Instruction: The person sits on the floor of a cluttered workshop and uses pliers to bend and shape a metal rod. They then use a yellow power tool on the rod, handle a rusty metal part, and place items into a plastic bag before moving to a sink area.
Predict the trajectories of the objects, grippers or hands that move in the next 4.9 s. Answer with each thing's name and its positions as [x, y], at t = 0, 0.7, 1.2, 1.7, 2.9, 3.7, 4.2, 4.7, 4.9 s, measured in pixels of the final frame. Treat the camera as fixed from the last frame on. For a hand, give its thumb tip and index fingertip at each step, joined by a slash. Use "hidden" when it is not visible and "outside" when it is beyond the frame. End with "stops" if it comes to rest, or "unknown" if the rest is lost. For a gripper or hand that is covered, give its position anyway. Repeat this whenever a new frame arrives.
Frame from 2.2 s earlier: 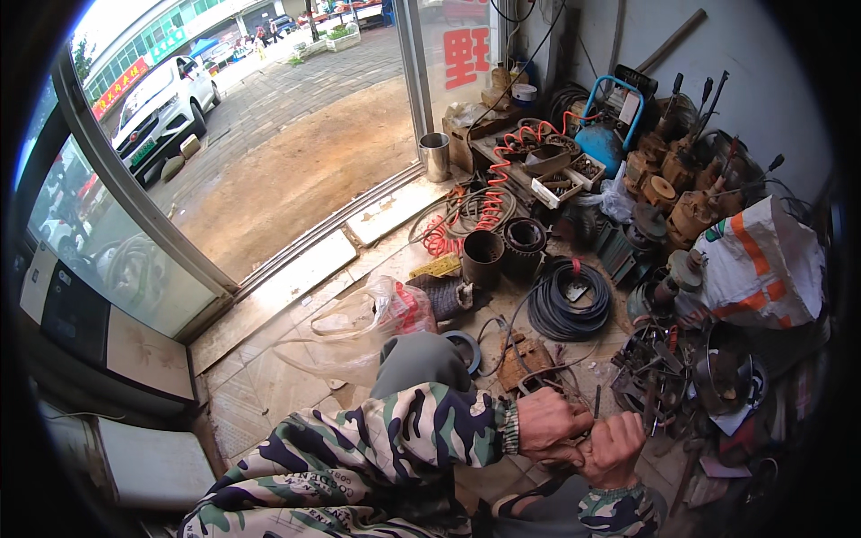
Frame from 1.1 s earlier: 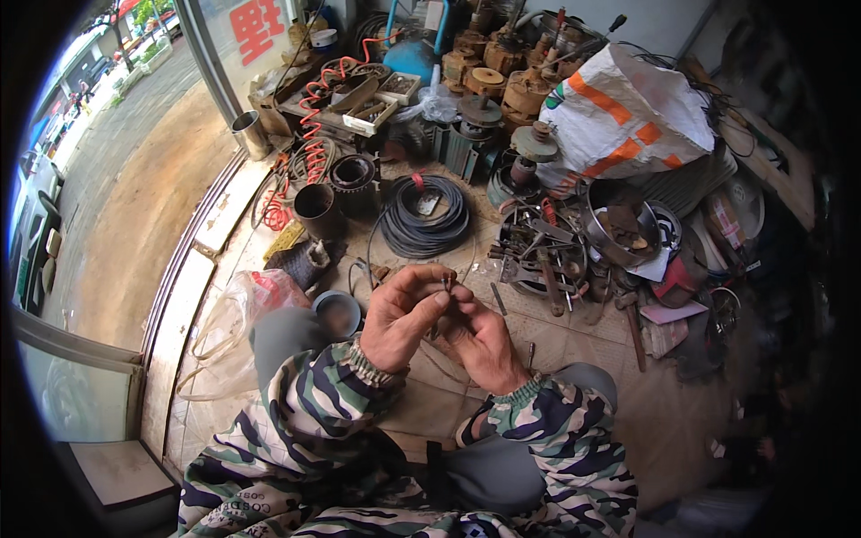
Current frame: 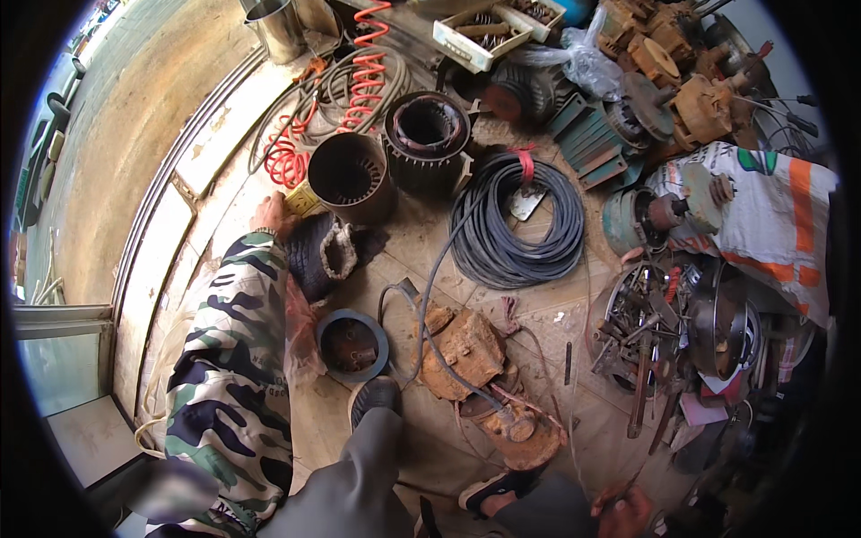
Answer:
yellow power strip: [299, 200] [42, 298] outside outside outside outside outside hidden hidden
grey cable with stripped end: [624, 490] [734, 500] outside outside outside outside outside [574, 533] [533, 513]
left hand: [292, 217]/[280, 198] [56, 171]/[132, 164] [437, 530]/[522, 479] [457, 518]/[520, 468] outside/[541, 490] outside/[545, 493] outside/[533, 491] outside/[419, 515] unknown
right hand: [619, 497]/[624, 484] [717, 523]/[719, 497] outside outside outside outside outside outside/[582, 534] [551, 516]/[558, 512]

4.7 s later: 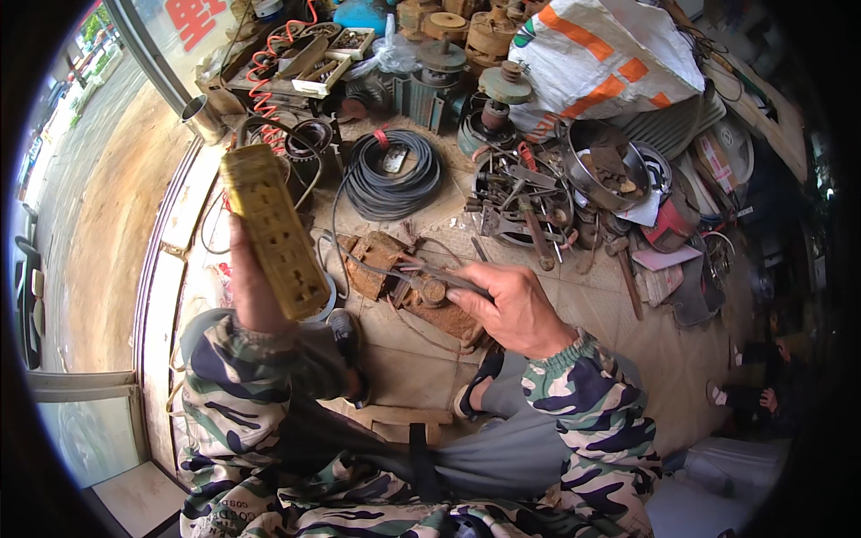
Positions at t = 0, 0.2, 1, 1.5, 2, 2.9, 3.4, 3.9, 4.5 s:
yellow power strip: [274, 231] [210, 233] [188, 253] [212, 210] [209, 168] stops
grey cable with stripped end: [444, 278] [456, 327] [453, 322] [447, 320] [457, 321] [454, 329] [477, 318] [488, 328] [412, 273]
plastic bag with red print: [219, 282] [219, 282] [219, 282] [219, 282] [219, 282] [233, 316] [185, 292] [203, 306] [203, 306]
round blue-rimmed metal cover: [323, 299] [323, 299] [323, 299] [323, 299] [323, 299] [323, 299] [323, 299] [320, 301] [288, 305]
left hand: [234, 223]/[288, 209] [157, 229]/[205, 198] [159, 242]/[172, 240] [201, 193]/[211, 193] [239, 261]/[243, 259] [177, 315]/[182, 313] [86, 256]/[80, 258] [311, 322]/[295, 327] [276, 327]/[274, 327]
right hand: [460, 297]/[462, 287] [475, 326]/[479, 320] [461, 330]/[466, 323] [457, 330]/[461, 322] [466, 329]/[471, 320] [476, 335]/[479, 330] [491, 327]/[496, 322] [494, 347]/[497, 336] [419, 283]/[427, 268]

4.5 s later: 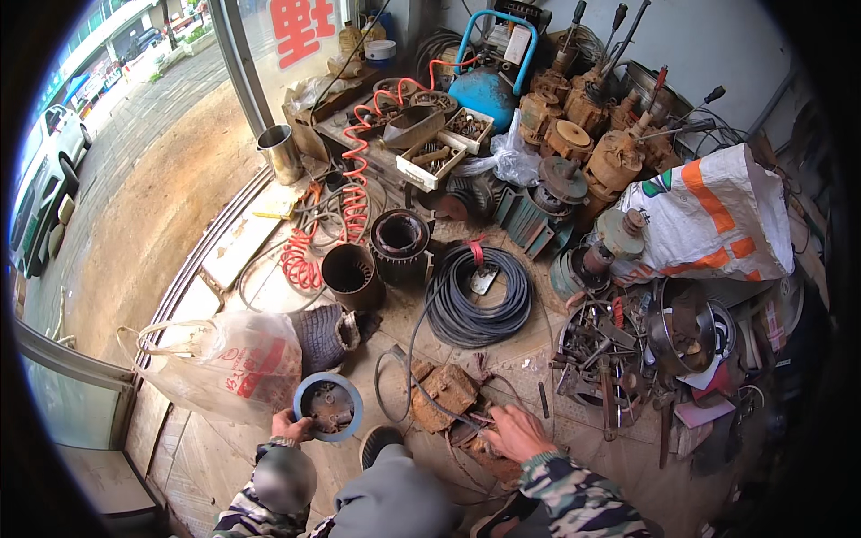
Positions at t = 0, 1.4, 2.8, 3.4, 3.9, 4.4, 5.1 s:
grey cable with stripped end: [478, 422] hidden hidden hidden hidden hidden [544, 424]
round blue-rimmed metal cover: [328, 406] [385, 148] hidden hidden [464, 128] stops
black pump power cable: [410, 352] [410, 352] [410, 352] [374, 358] [369, 404] [376, 396] [365, 401]
left hand: [308, 418]/[305, 416] [370, 166]/[368, 169] [433, 234]/[434, 228] [352, 378]/[354, 373] [421, 302]/[439, 281] [430, 305]/[445, 286] [417, 306]/[432, 288]
right hand: [483, 435]/[495, 421] [460, 431]/[480, 425] [463, 429]/[480, 420] [544, 426]/[559, 416] [527, 470]/[542, 465] [517, 465]/[537, 461] [525, 462]/[545, 458]

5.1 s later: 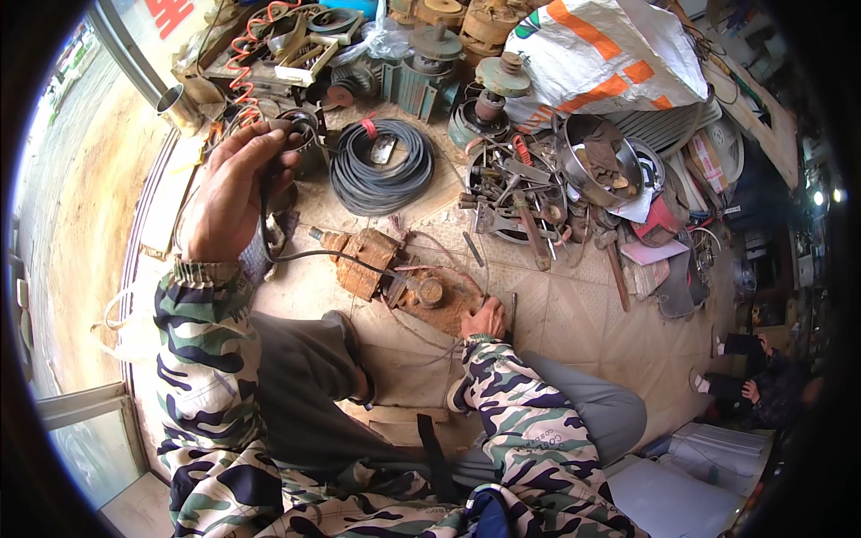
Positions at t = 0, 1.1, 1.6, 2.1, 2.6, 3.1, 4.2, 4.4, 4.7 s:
grey cable with stripped end: [484, 276] [408, 167] [394, 178] stops
black pump power cable: [268, 249] [257, 254] [256, 239] [234, 231] [238, 211] [218, 223] [256, 218] [246, 227] [257, 232]
flat metal file: [474, 249] [474, 249] [474, 249] [474, 249] [469, 258] [524, 197] [486, 200] stops
thin metal rod tool: [513, 313] [513, 313] [513, 313] [513, 313] [513, 313] [513, 313] [556, 324] [587, 273] [551, 192]
left hand: [273, 135]/[289, 125] [240, 143]/[255, 134] [216, 136]/[243, 125] [208, 163]/[222, 146] [235, 148]/[242, 142] [233, 142]/[252, 131] [268, 138]/[279, 133] [265, 137]/[279, 134] [275, 129]/[287, 128]
right hand: [473, 313]/[492, 305] [437, 222]/[448, 230] [459, 180]/[462, 182] [485, 277]/[492, 274] [470, 270]/[474, 266] [537, 220]/[546, 217] [548, 364]/[553, 361] [592, 305]/[598, 298] [602, 221]/[606, 211]

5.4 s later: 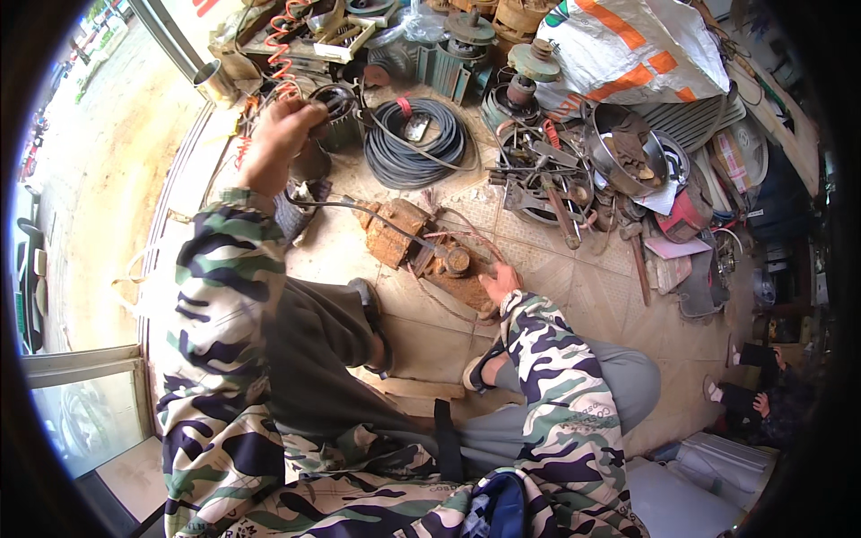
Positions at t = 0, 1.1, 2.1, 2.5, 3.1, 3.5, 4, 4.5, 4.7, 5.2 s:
rusty submersible pump: [428, 253] [428, 253] [424, 256] [440, 244] [455, 238] [454, 239] [447, 240] [462, 223] [451, 239] [433, 257]
black pump power cable: [289, 195] [298, 201] [298, 201] [383, 196] [407, 184] [395, 184] [387, 182] [401, 174] [390, 189] [366, 217]
left hand: [325, 109]/[327, 113] [312, 213]/[322, 239] [342, 183]/[352, 189] [357, 188]/[356, 189] [382, 180]/[380, 177] [376, 166]/[382, 169] [375, 168]/[382, 174] [384, 161]/[387, 166] [382, 172]/[386, 177] [361, 190]/[366, 193]
right hand: [483, 274]/[494, 267] [479, 324]/[476, 329] [464, 342]/[462, 341] [465, 335]/[464, 341] [441, 324]/[443, 334] [444, 332]/[442, 339] [437, 329]/[440, 337] [406, 328]/[403, 338] [417, 359]/[419, 366] [500, 346]/[502, 339]

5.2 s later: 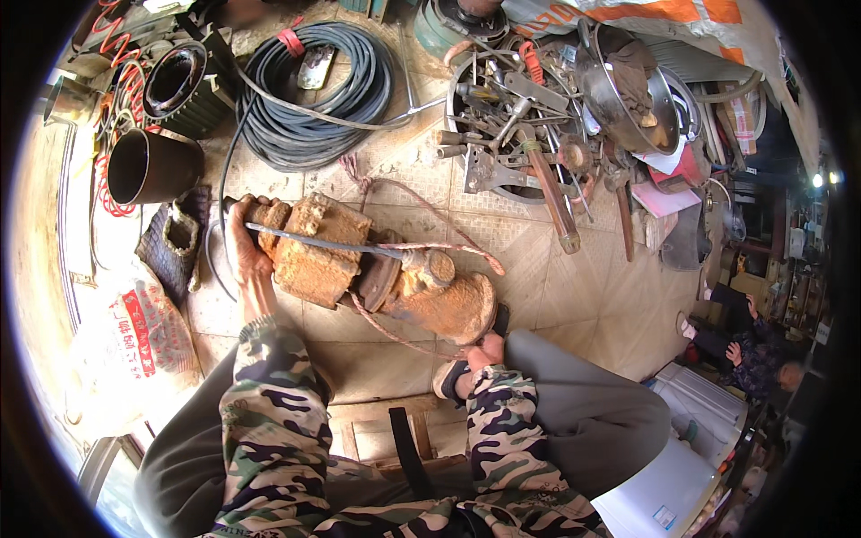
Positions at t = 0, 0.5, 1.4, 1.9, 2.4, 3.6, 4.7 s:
rusty submersible pump: [366, 269] [324, 248] [429, 239] [485, 356] [442, 303] [442, 371] [388, 140]
black pump power cable: [262, 229] [189, 264] [289, 62] [428, 139] [488, 134] [493, 166] outside
left hand: [243, 198]/[251, 198] [162, 213]/[182, 187] [507, 182]/[479, 185] [554, 351]/[543, 333] [361, 335]/[340, 284] [382, 403]/[384, 393] [372, 271]/[352, 204]
right hand: [468, 342]/[470, 329] [423, 300]/[420, 289] [366, 397]/[357, 396] [501, 348]/[521, 309] [549, 230]/[549, 222] [500, 389]/[566, 309] [452, 17]/[501, 5]

